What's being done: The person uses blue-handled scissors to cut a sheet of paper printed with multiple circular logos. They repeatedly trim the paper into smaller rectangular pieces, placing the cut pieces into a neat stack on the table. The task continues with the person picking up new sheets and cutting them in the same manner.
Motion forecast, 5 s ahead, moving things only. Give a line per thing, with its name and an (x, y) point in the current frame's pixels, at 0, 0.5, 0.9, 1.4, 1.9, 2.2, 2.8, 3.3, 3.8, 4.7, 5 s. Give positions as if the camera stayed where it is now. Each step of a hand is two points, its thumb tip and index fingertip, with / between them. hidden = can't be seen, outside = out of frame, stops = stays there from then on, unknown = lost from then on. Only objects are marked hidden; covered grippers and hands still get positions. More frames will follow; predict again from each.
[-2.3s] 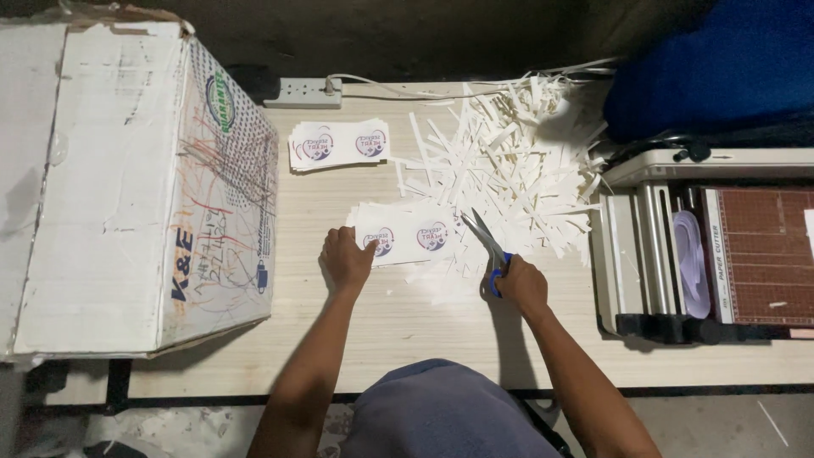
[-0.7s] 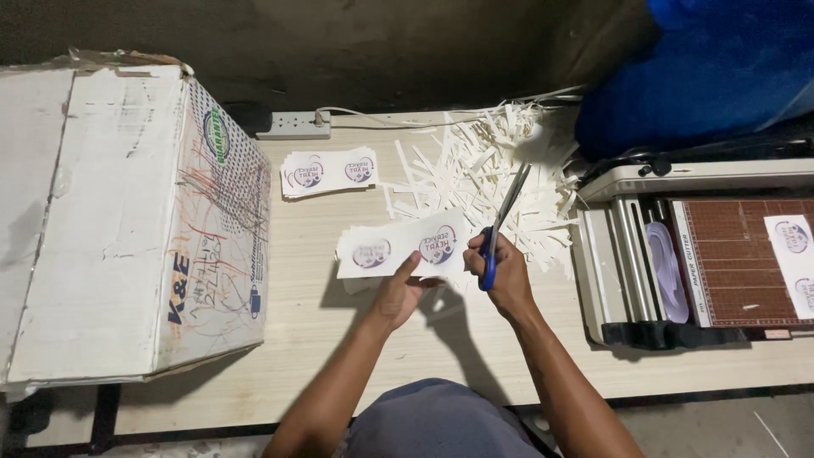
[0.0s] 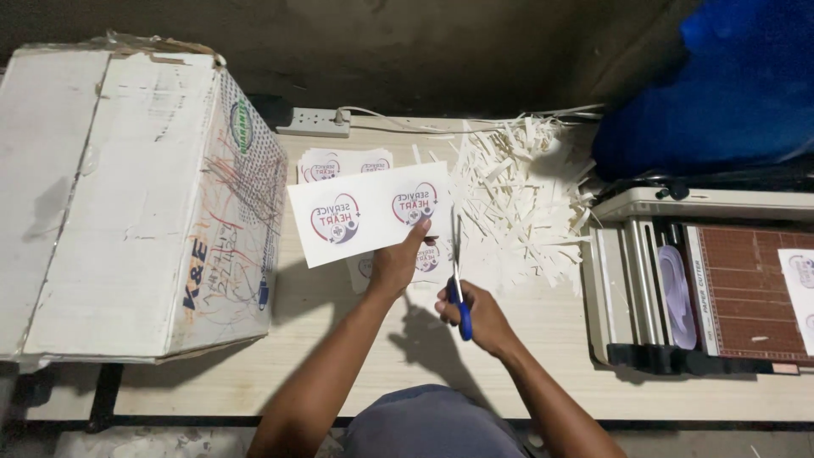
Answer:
blue-handled scissors: (457, 275) (448, 266) (450, 264) (461, 254) (468, 251) (470, 252) (503, 228) (460, 272) (450, 269) (454, 261) (459, 256)
paper sheet with two round logos: (373, 212) (375, 211) (376, 209) (391, 217) (398, 219) (400, 218) (443, 196) (413, 154) (424, 158) (431, 167) (436, 174)
left hand: (426, 223)/(422, 216) (430, 220)/(426, 213) (431, 218)/(428, 213) (444, 234)/(441, 234) (451, 239)/(446, 232) (452, 239)/(447, 232) (445, 250)/(444, 241) (421, 213)/(414, 201) (428, 215)/(421, 201) (434, 226)/(429, 215) (437, 231)/(430, 221)
right hand: (436, 304)/(442, 301) (429, 296)/(434, 300) (432, 292)/(438, 302) (438, 279)/(444, 287) (443, 276)/(452, 286) (446, 276)/(453, 287) (471, 255)/(475, 256) (440, 303)/(443, 299) (431, 297)/(437, 302) (434, 288)/(442, 297) (436, 283)/(442, 291)

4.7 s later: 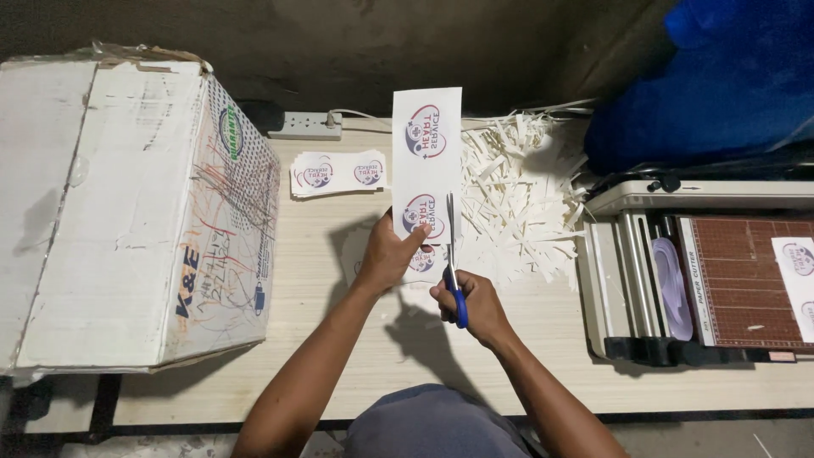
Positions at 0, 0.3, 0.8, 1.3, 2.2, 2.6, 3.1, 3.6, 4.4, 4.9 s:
blue-handled scissors: (452, 261) (455, 256) (456, 253) (465, 242) (475, 226) (480, 222) (506, 212) (551, 214) (453, 277) (449, 272)
paper sheet with two round logos: (426, 168) (431, 175) (431, 178) (436, 191) (446, 205) (449, 211) (463, 225) (455, 227) (375, 217) (382, 217)
left hand: (430, 227)/(425, 216) (433, 232)/(427, 222) (435, 236)/(426, 229) (441, 246)/(436, 238) (445, 260)/(444, 248) (450, 263)/(446, 250) (457, 276)/(452, 261) (404, 240)/(408, 215) (425, 224)/(422, 225) (432, 225)/(429, 226)
right hand: (432, 289)/(440, 297) (433, 283)/(440, 292) (434, 280)/(442, 291) (441, 268)/(446, 280) (448, 251)/(446, 254) (450, 247)/(449, 248) (478, 232)/(476, 233) (514, 236)/(521, 240) (432, 310)/(437, 310) (429, 301)/(436, 307)

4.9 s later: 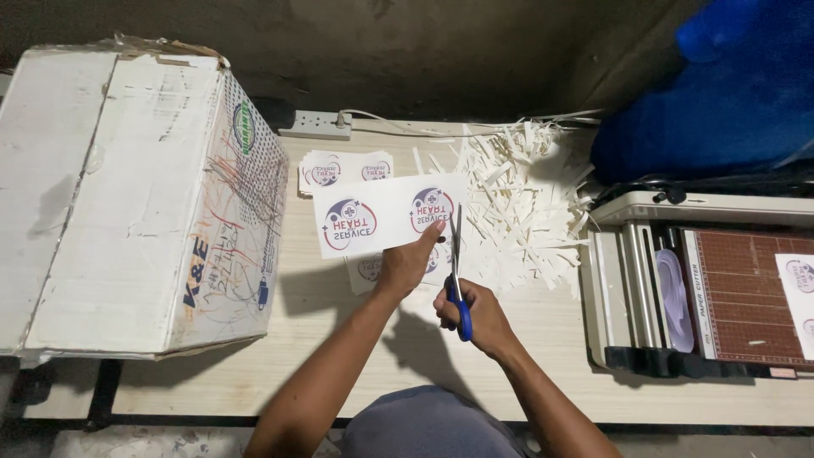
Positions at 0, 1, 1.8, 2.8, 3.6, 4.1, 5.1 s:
blue-handled scissors: (455, 272) (467, 260) (502, 237) (452, 271) (456, 265) (460, 257) (471, 246)
paper sheet with two round logos: (390, 215) (405, 225) (449, 206) (429, 170) (433, 175) (439, 183) (447, 197)
left hand: (440, 224)/(437, 226) (453, 240)/(446, 238) (456, 252)/(449, 238) (434, 216)/(428, 204) (439, 223)/(434, 210) (444, 229)/(438, 215) (449, 243)/(445, 229)
right hand: (434, 300)/(441, 306) (443, 287)/(452, 298) (469, 260)/(474, 261) (434, 301)/(437, 308) (434, 293)/(442, 301) (438, 285)/(444, 295) (445, 273)/(451, 284)

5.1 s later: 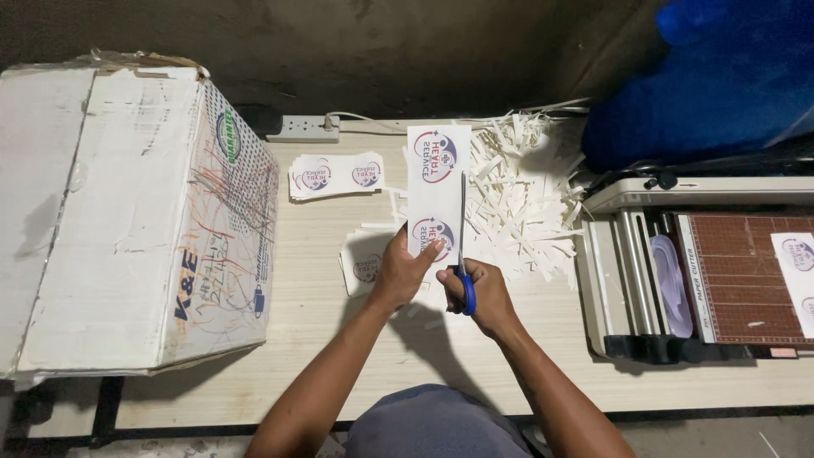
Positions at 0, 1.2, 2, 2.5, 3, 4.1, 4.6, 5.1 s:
blue-handled scissors: (463, 244) (480, 227) (531, 224) (491, 251) (480, 269) stops
paper sheet with two round logos: (436, 196) (450, 222) (453, 267) (406, 258) (334, 188) (341, 172) stops
left hand: (441, 242)/(437, 228) (451, 269)/(451, 254) (426, 293)/(418, 266) (371, 268)/(370, 260) (308, 199)/(304, 195) (338, 199)/(337, 151) (353, 198)/(344, 147) (372, 194)/(368, 142)
right hand: (438, 273)/(445, 283) (452, 254)/(449, 257) (498, 251)/(503, 252) (467, 269)/(473, 274) (477, 293)/(494, 285) (485, 296)/(497, 287) stops

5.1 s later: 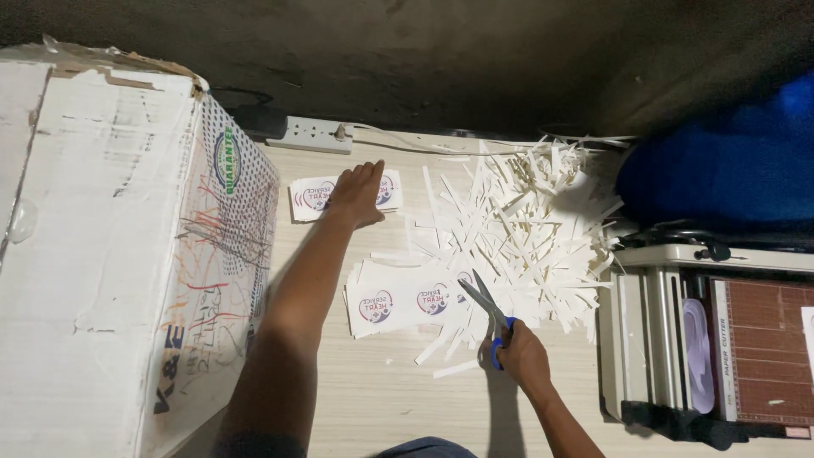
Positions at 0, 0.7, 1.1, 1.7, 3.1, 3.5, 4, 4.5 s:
blue-handled scissors: (495, 316) (495, 315) (491, 312) (489, 311) (507, 293) (462, 351) (465, 339) (473, 334)
paper sheet with two round logos: (403, 303) (403, 303) (403, 303) (399, 301) (392, 295) (369, 270) (377, 268) (389, 265)
left hand: (380, 220)/(380, 159) (383, 219)/(383, 158) (362, 269)/(354, 252) (359, 309)/(344, 295) (460, 329)/(458, 313) (440, 290)/(438, 275) (450, 289)/(444, 273) (458, 293)/(453, 278)
right hand: (498, 342)/(510, 336) (496, 343)/(510, 336) (494, 341)/(508, 332) (493, 338)/(506, 332) (472, 319)/(478, 318) (437, 390)/(441, 382) (441, 374)/(445, 378) (446, 365)/(454, 372)

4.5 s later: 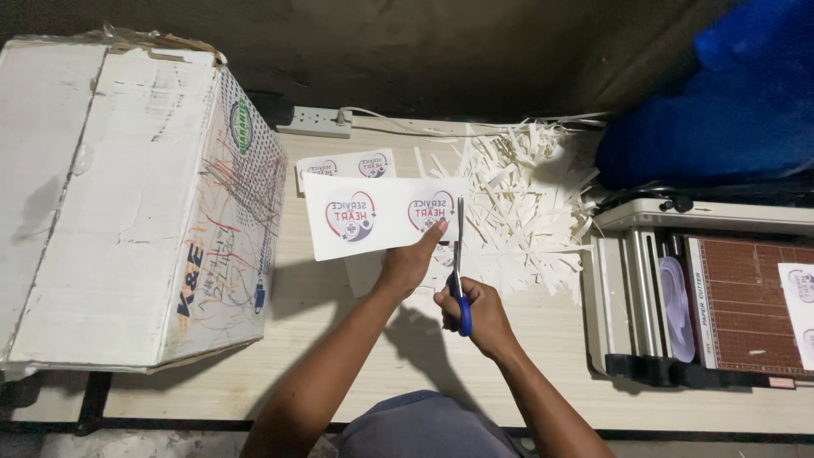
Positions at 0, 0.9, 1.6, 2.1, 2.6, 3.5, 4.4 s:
blue-handled scissors: (459, 267) (503, 239) (450, 285) (451, 274) (455, 269) (464, 260) (478, 243)
paper sheet with two round logos: (387, 216) (435, 210) (414, 160) (422, 164) (430, 173) (440, 187) (451, 212)
left hand: (443, 225)/(441, 219) (442, 264)/(443, 253) (426, 219)/(419, 207) (432, 221)/(425, 210) (437, 229)/(430, 215) (443, 243)/(437, 228) (453, 266)/(447, 252)
right hand: (436, 293)/(444, 302) (471, 265)/(477, 264) (430, 315)/(437, 317) (432, 303)/(437, 310) (434, 298)/(443, 307) (439, 288)/(447, 297) (451, 268)/(452, 275)

